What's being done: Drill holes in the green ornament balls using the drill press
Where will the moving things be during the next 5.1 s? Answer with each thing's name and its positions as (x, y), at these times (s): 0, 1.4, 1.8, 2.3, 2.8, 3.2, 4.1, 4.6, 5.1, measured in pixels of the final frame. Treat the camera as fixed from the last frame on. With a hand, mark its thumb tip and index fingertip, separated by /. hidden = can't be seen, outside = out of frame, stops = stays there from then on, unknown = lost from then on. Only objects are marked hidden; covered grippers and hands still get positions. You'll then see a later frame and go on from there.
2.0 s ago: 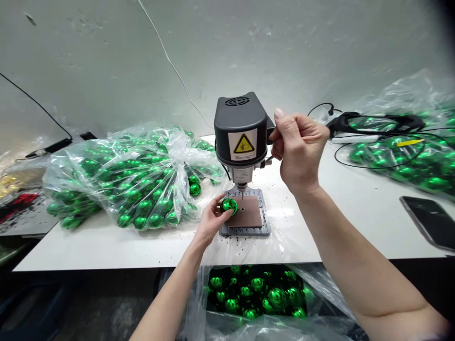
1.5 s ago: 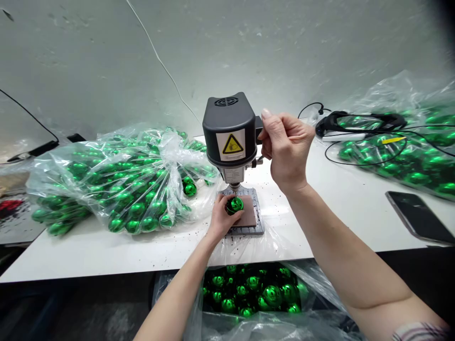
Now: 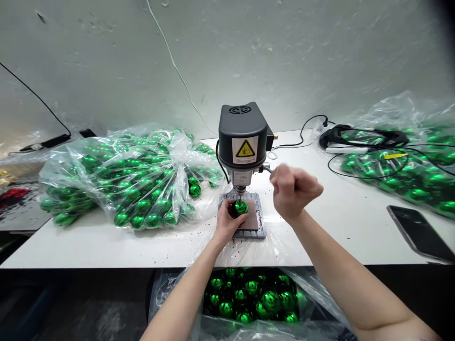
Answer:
green ornament ball: (194, 189) (238, 210) (228, 200) (239, 204) (238, 203) (241, 206) (238, 206) (238, 207) (241, 261)
drill press feed lever: (272, 172) (274, 160) (273, 160) (273, 160) (272, 161) (273, 161) (268, 169) (270, 177) (268, 162)
left hand: (247, 214)/(237, 202) (244, 219)/(233, 207) (227, 205)/(221, 199) (239, 211)/(235, 198) (238, 210)/(231, 197) (243, 214)/(235, 199) (246, 214)/(236, 207) (245, 214)/(236, 205) (249, 255)/(242, 239)
right hand: (278, 167)/(277, 187) (279, 121)/(273, 148) (280, 121)/(274, 148) (280, 119)/(276, 149) (279, 120)/(275, 148) (280, 119)/(275, 147) (280, 150)/(277, 174) (269, 191)/(277, 207) (275, 122)/(274, 146)

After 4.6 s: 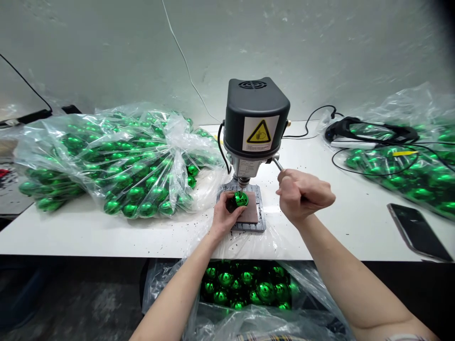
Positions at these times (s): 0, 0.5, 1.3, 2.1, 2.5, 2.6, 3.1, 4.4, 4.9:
green ornament ball: (240, 200) (247, 262) hidden hidden hidden hidden hidden hidden hidden
green ornament ball: (191, 182) (191, 182) (217, 192) (237, 198) (239, 199) (239, 199) (242, 199) stops
drill press feed lever: (281, 169) (284, 151) (286, 149) stops
left hand: (245, 207)/(235, 197) (248, 250)/(241, 233) (219, 190)/(212, 184) (240, 207)/(233, 196) (242, 207)/(237, 197) (244, 206)/(237, 198) (250, 203)/(236, 195) stops
right hand: (279, 184)/(286, 203) (299, 99)/(294, 131) (302, 98)/(294, 133) (305, 97)/(294, 134) (305, 97)/(293, 136) (305, 97)/(293, 136) (304, 98)/(294, 136) (305, 96)/(294, 135) (311, 82)/(295, 128)

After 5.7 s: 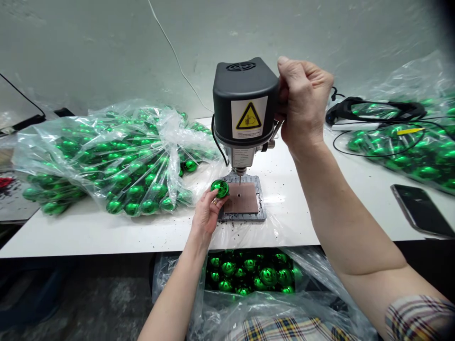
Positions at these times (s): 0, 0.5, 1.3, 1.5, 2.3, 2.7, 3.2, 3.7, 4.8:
green ornament ball: (220, 189) (236, 188) (239, 192) (240, 191) (240, 192) (240, 193) (239, 192) (219, 192) hidden
drill press feed lever: (278, 126) (280, 125) (278, 134) (277, 139) (276, 150) (276, 155) (276, 137) (277, 129) (279, 126)
left hand: (219, 189)/(216, 186) (241, 193)/(230, 184) (245, 198)/(235, 183) (246, 199)/(236, 184) (246, 199)/(237, 185) (246, 199)/(236, 184) (245, 197)/(235, 185) (226, 193)/(216, 189) (202, 169)/(197, 163)
right hand: (277, 51)/(286, 94) (281, 42)/(285, 92) (290, 69)/(286, 114) (288, 100)/(289, 136) (288, 147)/(283, 172) (276, 170)/(280, 187) (294, 82)/(287, 125) (278, 63)/(282, 94) (276, 57)/(281, 94)

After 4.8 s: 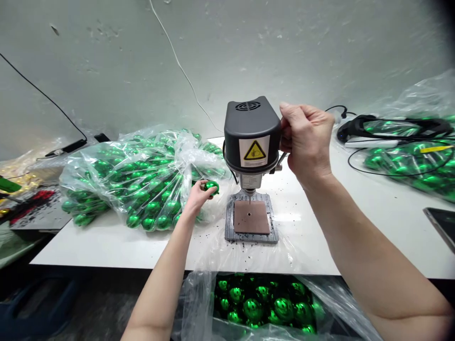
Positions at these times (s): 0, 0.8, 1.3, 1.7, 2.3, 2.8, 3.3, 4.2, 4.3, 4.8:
green ornament ball: (210, 188) (234, 206) (241, 203) (249, 207) (252, 210) (251, 209) (251, 209) (246, 241) (249, 289) hidden
drill press feed lever: (284, 154) (286, 152) (286, 152) (286, 153) (286, 155) (284, 168) (285, 174) (281, 163) stops
left hand: (215, 187)/(210, 181) (230, 201)/(231, 202) (242, 206)/(235, 195) (252, 212)/(244, 200) (258, 216)/(247, 203) (257, 217)/(248, 203) (257, 217)/(248, 203) (256, 253)/(249, 231) (252, 259)/(247, 241) (206, 186)/(204, 185)
right hand: (278, 101)/(285, 129) (286, 86)/(284, 124) (290, 83)/(283, 124) (290, 84)/(285, 124) (293, 87)/(288, 129) (292, 136)/(292, 170) (284, 180)/(295, 202) (284, 112)/(288, 144) stops

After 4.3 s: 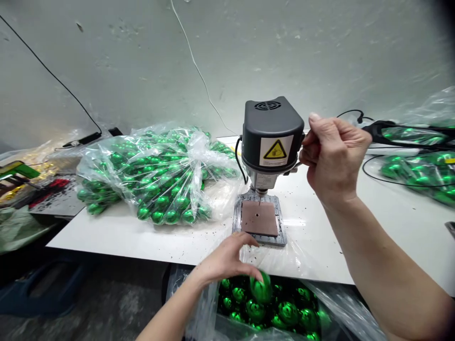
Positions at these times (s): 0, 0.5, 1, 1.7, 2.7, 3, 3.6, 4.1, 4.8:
green ornament ball: hidden hidden hidden (233, 200) (234, 207) (234, 203) (253, 206) (260, 210) (260, 210)
drill press feed lever: (301, 162) (302, 160) (306, 158) (308, 153) (306, 155) (308, 154) (309, 152) (308, 153) (306, 161)
left hand: (261, 258)/(256, 240) (215, 184)/(213, 183) (212, 190)/(211, 187) (226, 190)/(231, 194) (234, 206)/(231, 204) (239, 203)/(235, 202) (259, 212)/(252, 200) (265, 219)/(258, 202) (266, 218)/(258, 201)
right hand: (310, 113)/(311, 145) (310, 114)/(311, 146) (313, 108)/(309, 140) (311, 102)/(308, 133) (322, 100)/(310, 131) (327, 95)/(311, 132) (324, 90)/(311, 130) (323, 93)/(310, 129) (322, 110)/(318, 146)

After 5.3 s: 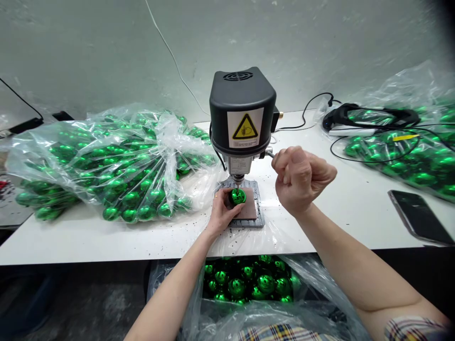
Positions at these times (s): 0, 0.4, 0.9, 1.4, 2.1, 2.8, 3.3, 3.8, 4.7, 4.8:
green ornament ball: (237, 197) (237, 196) (236, 221) hidden hidden hidden hidden hidden hidden hidden
green ornament ball: hidden hidden hidden hidden (222, 194) (237, 198) (237, 198) (237, 198) (237, 234) (240, 261)
drill press feed lever: (274, 156) (272, 162) (273, 145) (272, 143) (276, 142) (278, 144) (276, 146) (274, 159) (272, 144) (272, 142)
right hand: (291, 157)/(293, 187) (271, 183)/(290, 199) (283, 90)/(288, 134) (283, 93)/(286, 136) (288, 91)/(289, 135) (288, 90)/(292, 135) (289, 99)/(292, 142) (284, 162)/(290, 190) (282, 85)/(289, 130) (284, 86)/(289, 132)

